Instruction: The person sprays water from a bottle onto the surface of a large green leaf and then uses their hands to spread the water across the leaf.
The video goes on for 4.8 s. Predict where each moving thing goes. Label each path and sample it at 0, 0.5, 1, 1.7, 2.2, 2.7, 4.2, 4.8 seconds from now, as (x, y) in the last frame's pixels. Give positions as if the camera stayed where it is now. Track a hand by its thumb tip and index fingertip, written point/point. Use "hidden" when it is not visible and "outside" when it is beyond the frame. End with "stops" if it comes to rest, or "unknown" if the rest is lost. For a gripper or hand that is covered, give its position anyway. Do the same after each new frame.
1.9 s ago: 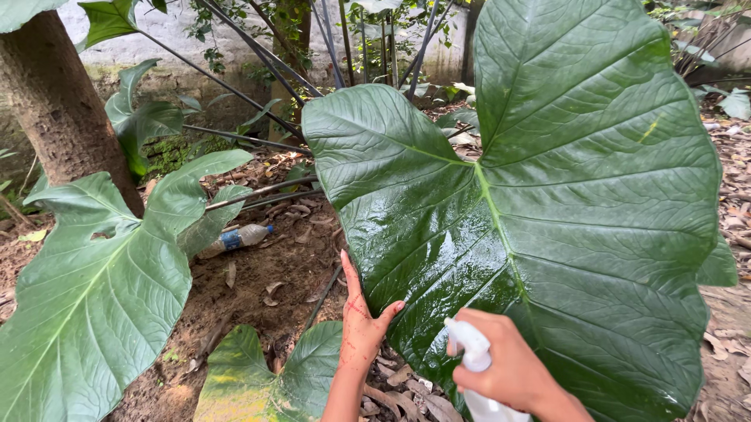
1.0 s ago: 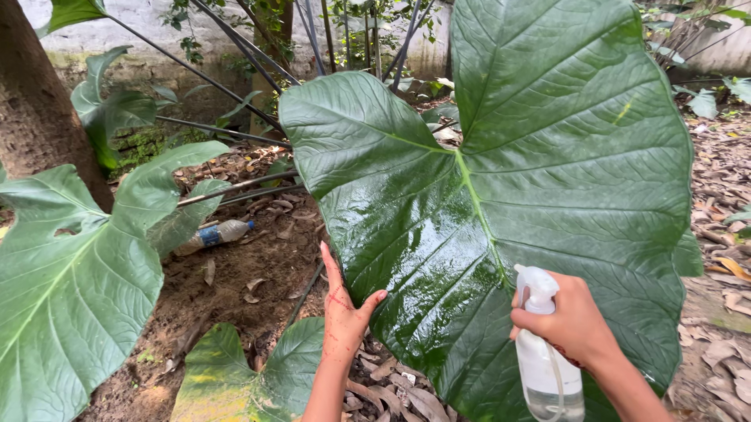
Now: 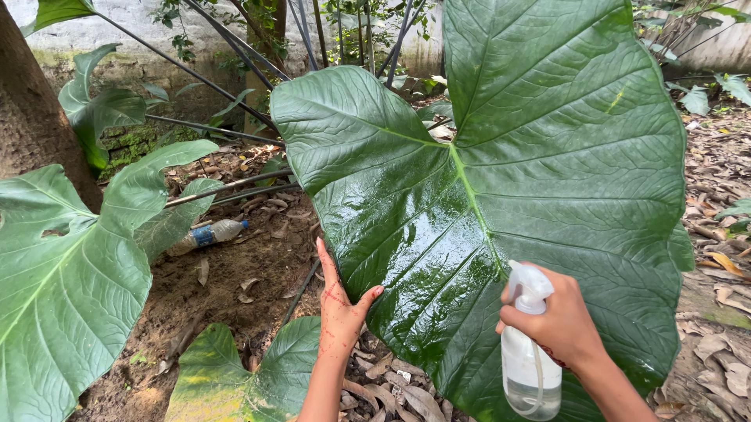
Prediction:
clear spray bottle with white nozzle: (530, 351) (529, 350) (518, 355) (516, 346) (492, 335) (493, 318) (438, 326) (397, 342)
large glossy green leaf: (492, 196) (493, 197) (493, 200) (492, 202) (491, 211) (492, 219) (476, 236) (451, 223)
left hand: (381, 289)/(315, 239) (380, 290)/(315, 240) (381, 292)/(316, 242) (379, 294)/(314, 244) (373, 290)/(305, 248) (359, 215)/(285, 197) (348, 284)/(320, 262) (305, 272)/(257, 236)
right hand: (502, 309)/(507, 300) (502, 311)/(506, 300) (493, 318)/(495, 303) (486, 300)/(489, 270) (475, 316)/(474, 273) (477, 326)/(478, 291) (423, 318)/(420, 296) (381, 347)/(383, 336)

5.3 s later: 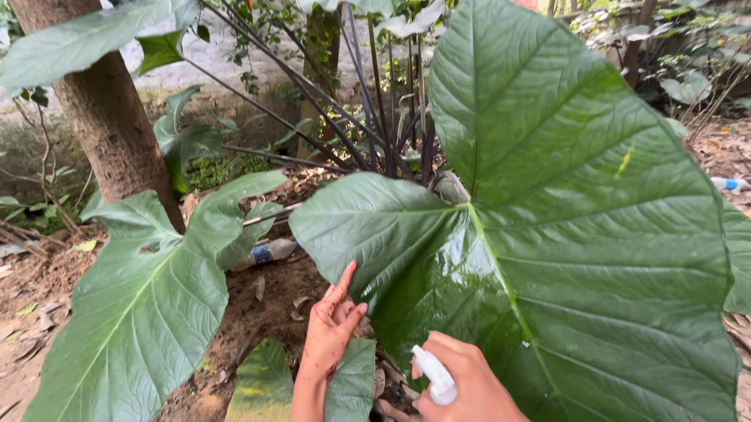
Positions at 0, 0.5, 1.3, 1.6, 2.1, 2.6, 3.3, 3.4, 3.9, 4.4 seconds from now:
clear spray bottle with white nozzle: (439, 384) (433, 392) (440, 388) (439, 408) outside (455, 416) (482, 392) (488, 387) (495, 380) (487, 386)
large glossy green leaf: (519, 241) (522, 243) (533, 249) (531, 250) stops
left hand: (366, 312)/(353, 266) (365, 308)/(366, 284) (379, 325)/(368, 277) (378, 329)/(350, 262) (381, 332)/(344, 261) (380, 331)/(338, 262) (381, 332)/(340, 263) (381, 332)/(340, 263) (381, 332)/(341, 263) (380, 332)/(326, 267)
right hand: (430, 397)/(428, 376) (419, 403)/(421, 390) (416, 394)/(429, 379) (399, 394)/(427, 381) (393, 392)/(419, 380) (409, 380)/(433, 371) (443, 348)/(465, 345) (450, 342)/(474, 344) (461, 332)/(482, 334) (448, 346)/(464, 336)

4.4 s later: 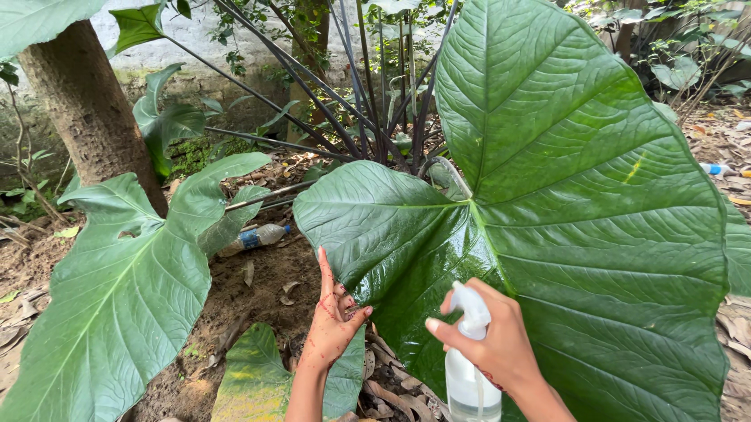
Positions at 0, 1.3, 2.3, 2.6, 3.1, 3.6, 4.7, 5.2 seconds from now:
clear spray bottle with white nozzle: (472, 363) (428, 389) (424, 390) (427, 386) (443, 378) (448, 372) (458, 358) (454, 366)
right hand: (434, 326)/(450, 317) (385, 366)/(406, 356) (386, 364)/(402, 357) (390, 363)/(401, 345) (404, 343)/(421, 340) (408, 336)/(427, 327) (431, 312)/(446, 303) (420, 322)/(435, 321)

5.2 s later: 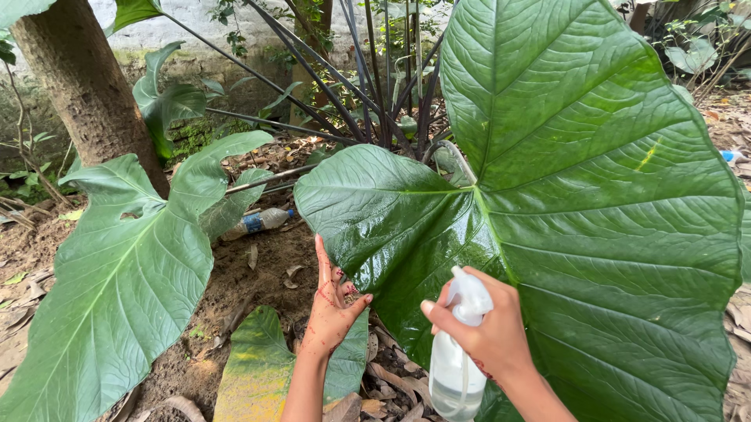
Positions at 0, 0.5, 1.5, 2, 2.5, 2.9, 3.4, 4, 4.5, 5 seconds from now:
clear spray bottle with white nozzle: (460, 349) (437, 375) (446, 376) (445, 380) (441, 381) (448, 371) (533, 346) (557, 348) (513, 327) (439, 283)
large glossy green leaf: (524, 226) (522, 224) (522, 223) (522, 224) (522, 224) (523, 224) (534, 222) (566, 224) (553, 191) (537, 201)
left hand: (368, 302)/(314, 238) (368, 303)/(312, 238) (366, 303)/(307, 240) (367, 304)/(306, 239) (367, 304)/(306, 239) (369, 304)/(308, 239) (370, 293)/(308, 236) (411, 296)/(376, 225) (405, 287)/(356, 225) (405, 286)/(375, 236)
right hand: (426, 305)/(441, 304) (393, 351)/(413, 342) (403, 355)/(423, 347) (409, 359)/(423, 350) (401, 363)/(419, 352) (407, 346)/(415, 325) (501, 308)/(516, 291) (531, 318)/(540, 296) (486, 315)/(483, 263) (389, 255)/(403, 247)

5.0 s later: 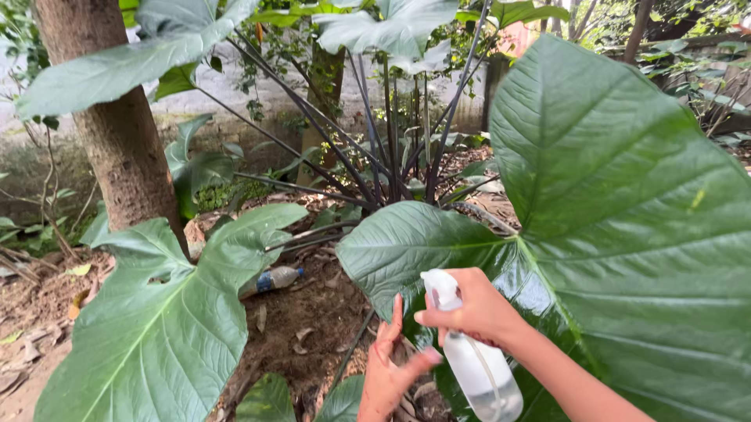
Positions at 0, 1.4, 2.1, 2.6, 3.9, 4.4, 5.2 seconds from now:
clear spray bottle with white nozzle: (472, 352) (457, 346) (450, 344) (453, 360) (478, 410) (485, 404) (491, 340)
large glossy green leaf: (563, 265) (567, 278) stops
left hand: (431, 350)/(398, 297) (416, 334)/(341, 291) (415, 341)/(342, 287) (413, 337)/(340, 285) (412, 336)/(337, 284) (411, 336)/(336, 287) (410, 337)/(332, 292)
right hand: (419, 319)/(432, 311) (404, 318)/(421, 309) (394, 315)/(413, 305) (397, 335)/(411, 320) (424, 377)/(436, 366) (433, 367)/(445, 354) (444, 300)/(455, 288)

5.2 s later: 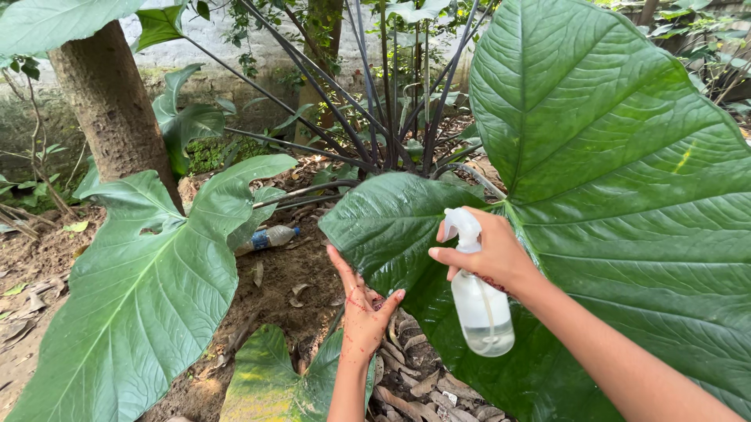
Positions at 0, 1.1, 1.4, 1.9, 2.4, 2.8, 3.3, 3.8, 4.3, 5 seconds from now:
clear spray bottle with white nozzle: (479, 291) (416, 315) (406, 299) (434, 301) (433, 315) (418, 307) (428, 315) (443, 325) (436, 320) (419, 302)
large glossy green leaf: (556, 236) (586, 232) (608, 223) (575, 256) (559, 267) (556, 271) (558, 270) (557, 266) (564, 264) (570, 270)
left hand: (400, 291)/(323, 248) (433, 317)/(419, 289) (418, 295)/(408, 272) (441, 273)/(432, 237) (461, 269)/(442, 254) (438, 258)/(426, 258) (451, 270)/(438, 274) (471, 279)/(455, 284) (460, 276)/(446, 278) (432, 257)/(420, 261)
right hand: (433, 253)/(445, 241) (509, 237)/(480, 170) (539, 232)/(538, 172) (502, 246)/(508, 194) (486, 258)/(489, 208) (487, 264)/(491, 217) (487, 263)/(491, 216) (488, 260)/(494, 212) (494, 257)/(501, 208) (500, 261)/(508, 215)

